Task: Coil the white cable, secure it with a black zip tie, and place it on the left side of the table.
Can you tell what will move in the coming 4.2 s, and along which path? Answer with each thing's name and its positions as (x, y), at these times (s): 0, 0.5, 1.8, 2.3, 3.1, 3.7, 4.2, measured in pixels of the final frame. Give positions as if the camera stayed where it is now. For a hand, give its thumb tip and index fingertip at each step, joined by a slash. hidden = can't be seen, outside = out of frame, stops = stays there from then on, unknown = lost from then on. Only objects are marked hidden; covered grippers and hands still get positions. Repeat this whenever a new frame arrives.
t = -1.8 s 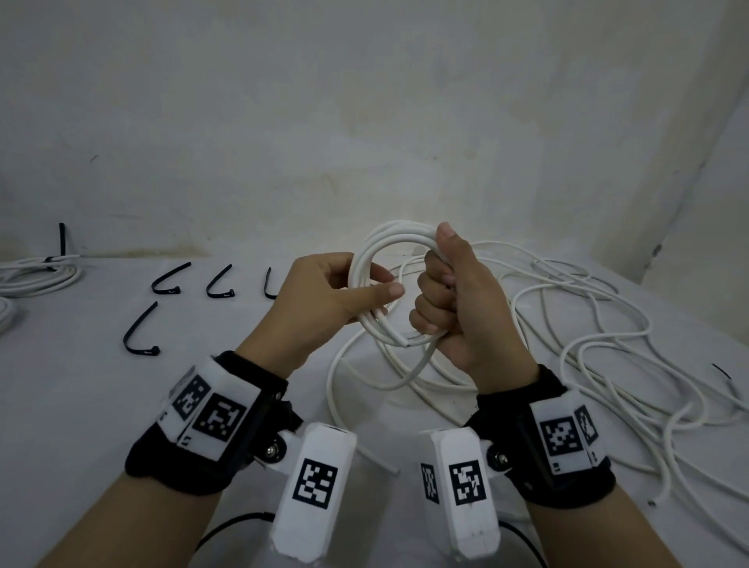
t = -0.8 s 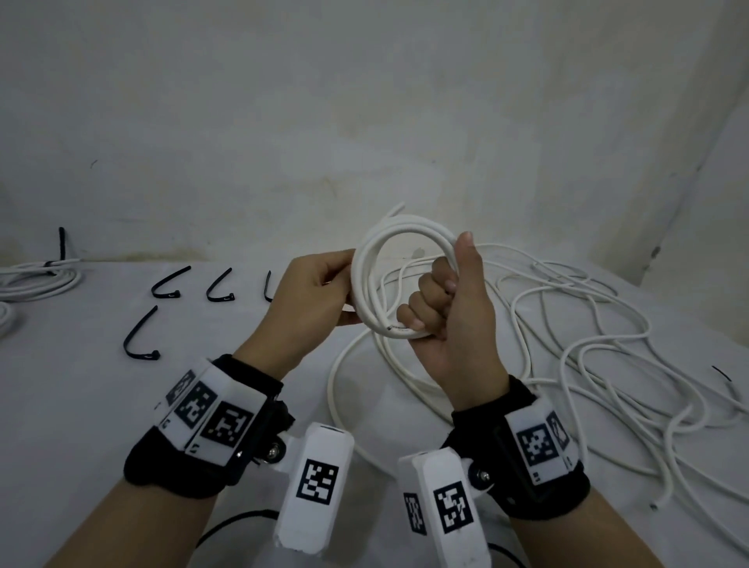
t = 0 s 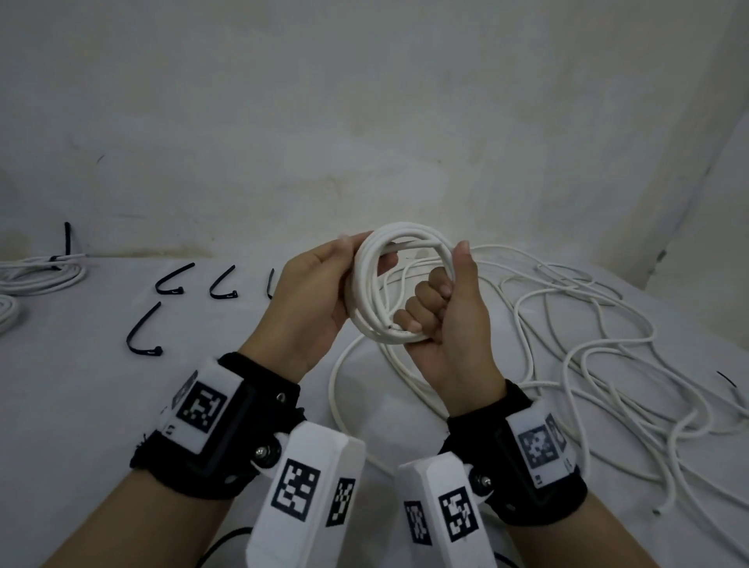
white cable: (403, 282) (378, 293) (385, 301) (398, 303) (376, 295) (372, 294) (368, 282)
left hand: (352, 235)/(385, 236) (352, 255)/(373, 262) (380, 245)/(389, 276) (371, 246)/(402, 274) (352, 236)/(376, 270) (344, 235)/(372, 269) (335, 233)/(360, 249)
right hand: (463, 243)/(454, 295) (420, 251)/(396, 265) (415, 265)/(429, 275) (422, 268)/(434, 280) (413, 269)/(423, 260) (409, 261)/(388, 255) (386, 253)/(376, 243)

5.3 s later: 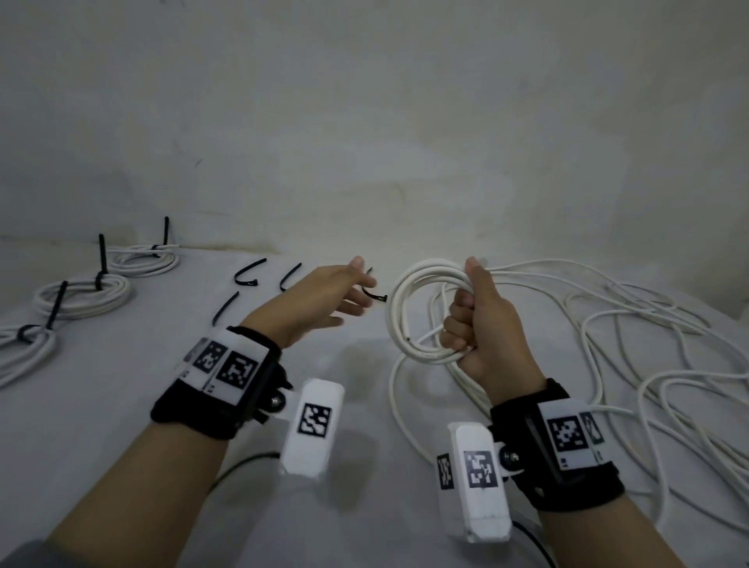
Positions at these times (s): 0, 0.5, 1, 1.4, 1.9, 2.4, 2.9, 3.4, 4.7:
white cable: (433, 312) (426, 318) (417, 323) (426, 321) (432, 302) (441, 308) (415, 316) (396, 326) (365, 366)
black zip tie: (222, 310) (222, 310) (214, 298) (332, 291) (407, 295) (430, 292) (432, 249) (406, 252) (359, 315)
left hand: (357, 256)/(371, 286) (220, 313)/(205, 312) (218, 313)/(213, 312) (350, 308)/(357, 310) (412, 309)/(413, 322) (399, 308)/(426, 298) (420, 280)/(424, 275) (404, 272)/(396, 251) (366, 313)/(368, 286)
right hand: (467, 257)/(473, 301) (458, 264)/(464, 309) (445, 269)/(452, 311) (460, 274)/(462, 312) (451, 259)/(451, 311) (454, 262)/(456, 308) (439, 266)/(419, 280) (421, 273)/(399, 280) (387, 309)/(389, 304)

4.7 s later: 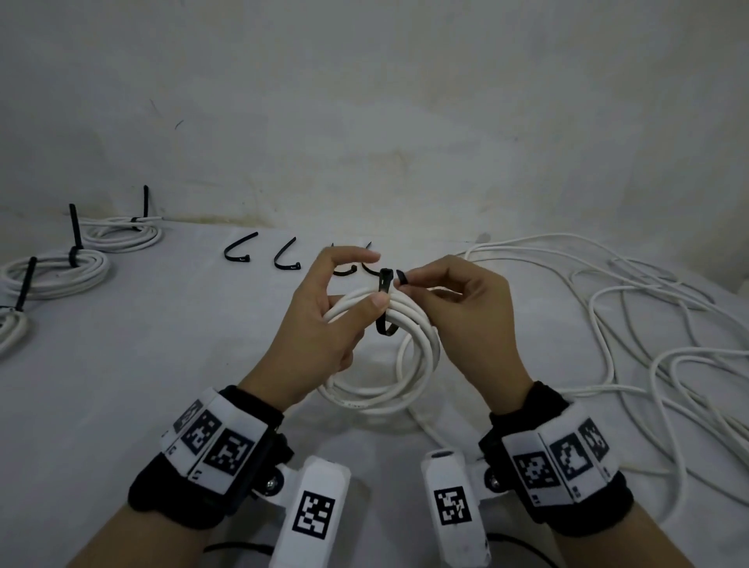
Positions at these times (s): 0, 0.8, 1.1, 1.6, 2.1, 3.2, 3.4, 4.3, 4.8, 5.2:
white cable: (380, 351) (389, 356) (400, 355) (397, 358) (396, 372) (402, 318) (402, 317) (150, 360) outside outside
black zip tie: (387, 297) (398, 306) (406, 306) (402, 308) (415, 299) (401, 244) (400, 240) (192, 298) outside outside
left hand: (384, 294)/(383, 263) (404, 299)/(400, 276) (407, 299)/(406, 274) (407, 300)/(403, 282) (413, 315)/(409, 297) (378, 300)/(381, 297) (373, 298)/(383, 293) (106, 334)/(130, 323) outside outside
right hand: (401, 288)/(406, 282) (405, 291)/(407, 281) (408, 285)/(431, 270) (402, 285)/(405, 278) (434, 248)/(439, 257) (421, 278)/(411, 257) (422, 274)/(412, 255) (371, 360)/(362, 355) (341, 407)/(332, 386) (347, 410)/(333, 373)

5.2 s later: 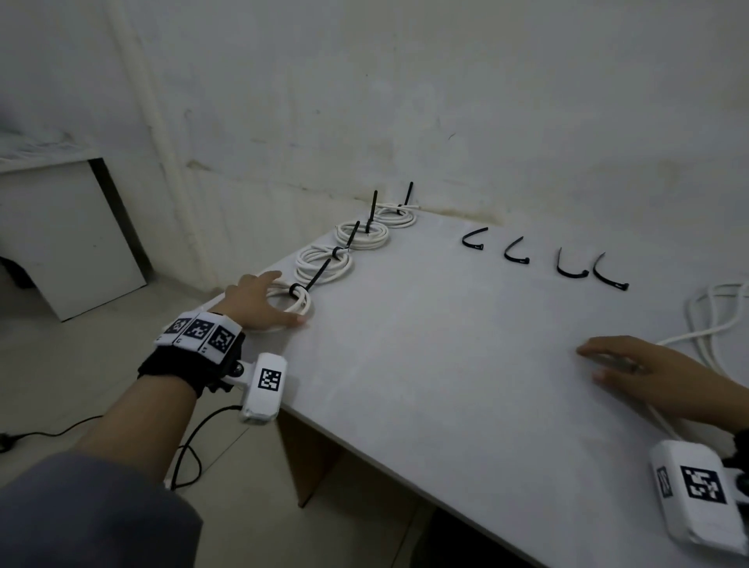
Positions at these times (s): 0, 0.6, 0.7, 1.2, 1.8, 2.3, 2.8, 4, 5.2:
white cable: (276, 305) (299, 283) (303, 279) hidden hidden hidden hidden hidden hidden
black zip tie: (310, 281) (318, 263) (320, 260) hidden hidden hidden hidden hidden hidden
white cable: (693, 335) (693, 335) (693, 335) (693, 335) (675, 342) (723, 231) (692, 251) (666, 246) (747, 244)
white cable: hidden hidden hidden outside outside outside (729, 389) stops
left hand: (306, 321)/(275, 275) (367, 279)/(343, 258) (435, 273)/(423, 257) (709, 387)/(682, 366) (639, 367)/(623, 332) (637, 228)/(657, 253) (632, 246)/(627, 280) (674, 158)/(672, 196) (744, 192)/outside
right hand: (579, 384)/(577, 348) (578, 359)/(580, 345) (612, 352)/(600, 337) outside outside (708, 349)/(718, 343) (742, 269)/outside (709, 306)/(693, 313) outside

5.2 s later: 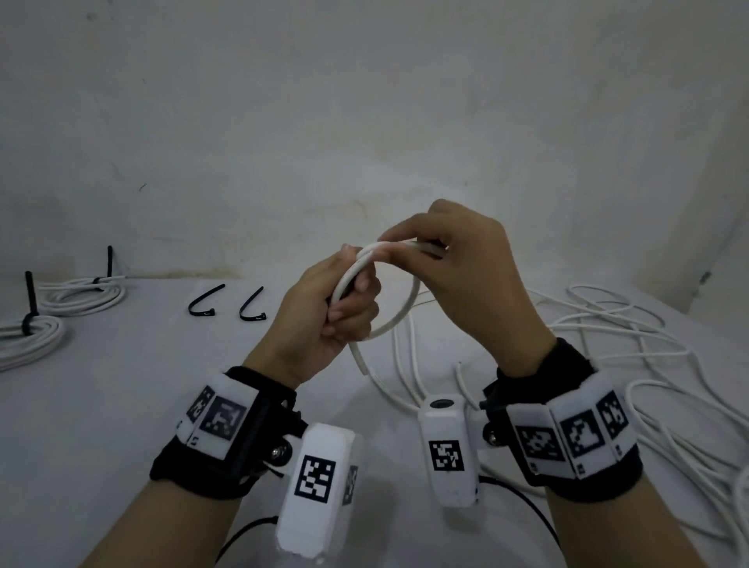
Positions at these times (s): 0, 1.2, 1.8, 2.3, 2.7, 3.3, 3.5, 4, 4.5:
white cable: (380, 287) (336, 246) (273, 226) (321, 262) (339, 280) (337, 280) (346, 256) (308, 239) (269, 227)
left hand: (353, 246)/(360, 290) (278, 214)/(290, 240) (200, 196)/(216, 218) (304, 225)/(306, 254) (324, 243)/(330, 274) (324, 232)/(314, 269) (314, 207)/(302, 249) (259, 198)/(265, 230) (201, 193)/(225, 217)
right hand: (375, 241)/(379, 240) (417, 252)/(404, 256) (410, 284)/(373, 279) (353, 293)/(333, 300) (359, 274)/(357, 269) (370, 235)/(370, 233) (385, 209)/(395, 209) (375, 242)/(369, 232) (415, 261)/(413, 259)

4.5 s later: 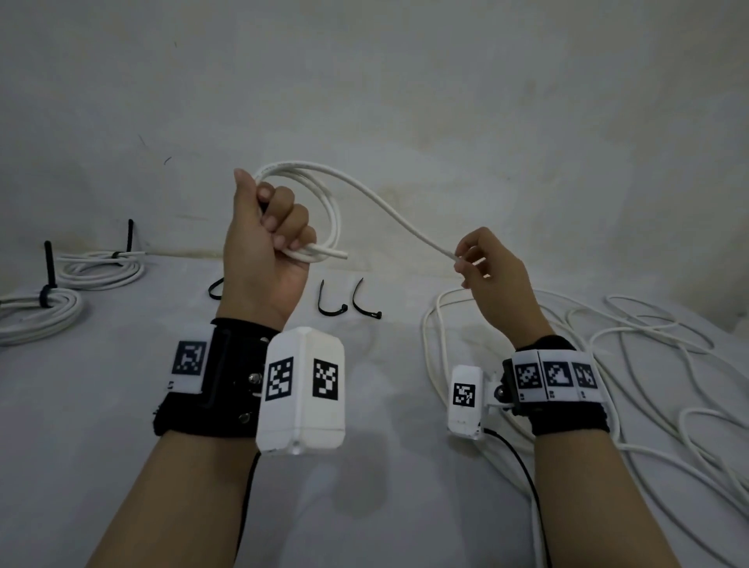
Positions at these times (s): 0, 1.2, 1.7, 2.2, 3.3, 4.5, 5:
white cable: (307, 213) (411, 269) (351, 222) (301, 215) (385, 270) (371, 241) (396, 248)
left hand: (239, 170)/(265, 199) (388, 206)/(404, 254) (300, 174)/(320, 197) (245, 173)/(274, 183) (406, 266)/(394, 258) (345, 178)/(353, 219) (377, 212)/(362, 235)
right hand: (459, 261)/(458, 258) (408, 215)/(430, 221) (452, 236)/(441, 238) (434, 270)/(421, 264) (404, 271)/(414, 278) (470, 224)/(437, 193) (421, 234)/(407, 223)

